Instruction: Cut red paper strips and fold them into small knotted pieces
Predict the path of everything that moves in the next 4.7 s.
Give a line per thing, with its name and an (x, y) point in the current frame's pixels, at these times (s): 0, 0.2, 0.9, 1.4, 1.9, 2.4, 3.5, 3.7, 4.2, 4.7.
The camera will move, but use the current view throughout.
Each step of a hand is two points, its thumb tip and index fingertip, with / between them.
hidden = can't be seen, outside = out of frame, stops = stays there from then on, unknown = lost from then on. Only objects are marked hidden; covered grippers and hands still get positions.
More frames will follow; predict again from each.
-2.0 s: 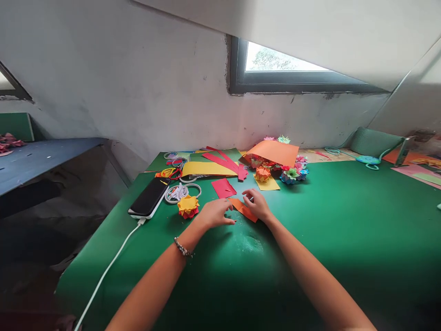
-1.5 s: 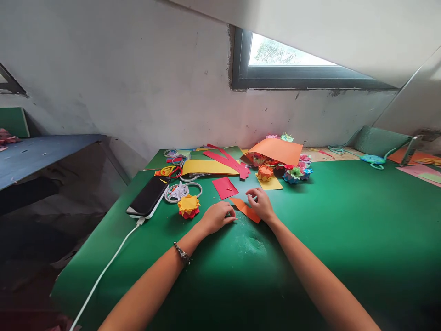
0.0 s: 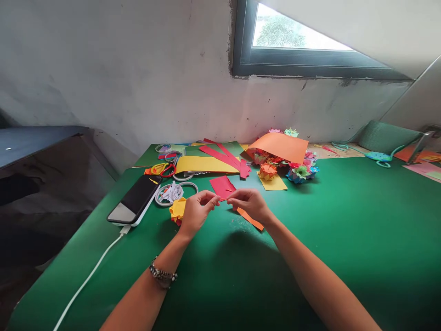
narrow red paper strip: (228, 153) (228, 153) (228, 153) (228, 153) (229, 154) (229, 154) (234, 153) (239, 153) (236, 143) (241, 169)
small rolled paper stick: (222, 200) (219, 199) (215, 191) (226, 209) (226, 206) (226, 208) (228, 218) (230, 221) (234, 222) (233, 223)
left hand: (224, 197)/(219, 203) (221, 194)/(217, 200) (216, 191)/(219, 195) (227, 210)/(227, 213) (228, 206)/(228, 211) (226, 212)/(228, 213) (227, 224)/(231, 218) (229, 229)/(233, 220) (224, 224)/(233, 221) (227, 211)/(229, 214)
right hand: (224, 201)/(227, 202) (226, 200)/(228, 200) (231, 189)/(229, 190) (238, 180)/(237, 173) (241, 175)/(242, 172) (245, 172)/(244, 170) (234, 164)/(238, 161) (239, 162)/(238, 162) (236, 152)/(231, 151) (241, 174)/(239, 171)

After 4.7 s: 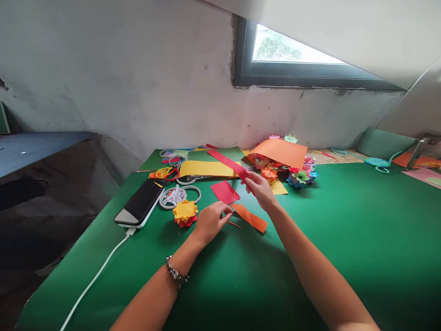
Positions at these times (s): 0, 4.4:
narrow red paper strip: (243, 173) (187, 185)
left hand: (230, 214)/(232, 217) (186, 183)/(182, 183)

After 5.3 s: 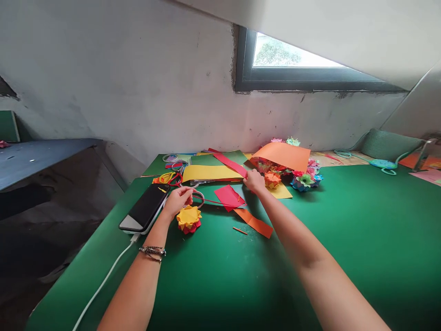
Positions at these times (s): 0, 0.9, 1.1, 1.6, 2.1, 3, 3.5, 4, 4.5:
narrow red paper strip: (203, 200) (208, 212) stops
wide red paper strip: (230, 165) (236, 188) (259, 245) (227, 245) (223, 269) (222, 262) (224, 251) stops
left hand: (197, 190)/(194, 192) (241, 227)/(252, 215) (241, 230)/(267, 221) (233, 252)/(236, 233) (222, 266)/(217, 279) (222, 280)/(217, 280) (222, 262)/(209, 270) (219, 255)/(207, 279) (219, 259)/(202, 278)
right hand: (243, 178)/(244, 176) (261, 192)/(261, 194) (287, 232)/(282, 237) (259, 270)/(252, 227) (256, 252)/(247, 248) (253, 242)/(254, 240) (262, 230)/(262, 234) (268, 230)/(275, 230) (261, 230)/(263, 219)

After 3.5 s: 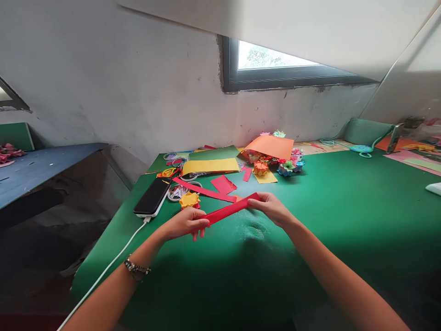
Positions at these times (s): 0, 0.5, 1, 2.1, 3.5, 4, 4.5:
narrow red paper strip: (205, 191) (205, 191) (205, 191) (201, 190) (210, 185) (219, 177) (221, 179)
wide red paper strip: (216, 216) (216, 218) (215, 219) (251, 198) (249, 189) (242, 184) (245, 186)
left hand: (215, 222)/(207, 231) (213, 219)/(205, 238) (213, 223)/(202, 237) (194, 189)/(190, 196) (190, 161)/(192, 165) (210, 172)/(219, 174) (217, 174)/(221, 178)
right hand: (245, 200)/(247, 205) (248, 198)/(256, 200) (245, 201)/(248, 195) (223, 201)/(227, 208) (231, 180)/(233, 186) (224, 177)/(224, 180) (223, 179)/(225, 180)

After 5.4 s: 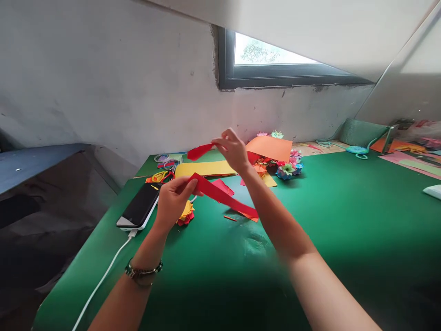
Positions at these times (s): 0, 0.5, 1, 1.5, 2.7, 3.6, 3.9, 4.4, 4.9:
narrow red paper strip: (222, 197) (222, 186) (182, 188) (179, 217) (176, 219) (172, 228) (171, 232) (172, 229) (179, 231)
wide red paper strip: (210, 147) (210, 165) (209, 182) stops
left hand: (197, 180)/(198, 182) (197, 178)/(194, 180) (151, 191)/(128, 180) (232, 203)/(226, 193) (217, 197)/(217, 208) (218, 203)/(215, 203) (220, 205)/(211, 210) (219, 205)/(214, 208) (227, 205)/(227, 201)
right hand: (216, 144)/(211, 146) (218, 164)/(206, 174) (229, 196)/(235, 205) (224, 208)/(222, 209) (218, 200)/(220, 201) (225, 208)/(221, 202) (226, 198)/(226, 197) (226, 196)/(230, 198) (221, 198)/(226, 197)

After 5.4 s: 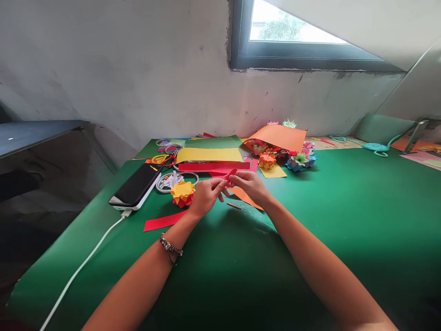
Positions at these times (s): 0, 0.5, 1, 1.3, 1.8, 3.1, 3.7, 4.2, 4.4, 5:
narrow red paper strip: (181, 217) (229, 181) (233, 179) (236, 178) (235, 181) (241, 172) (240, 172) (245, 169) (254, 163) (259, 163)
right hand: (227, 176)/(228, 182) (234, 169)/(234, 176) (241, 163)/(239, 171) (243, 160)/(243, 174) (233, 167)/(240, 185) (238, 173)/(240, 183) (230, 176)/(235, 186) (237, 168)/(248, 181) (244, 164)/(252, 178) (259, 157)/(259, 168)

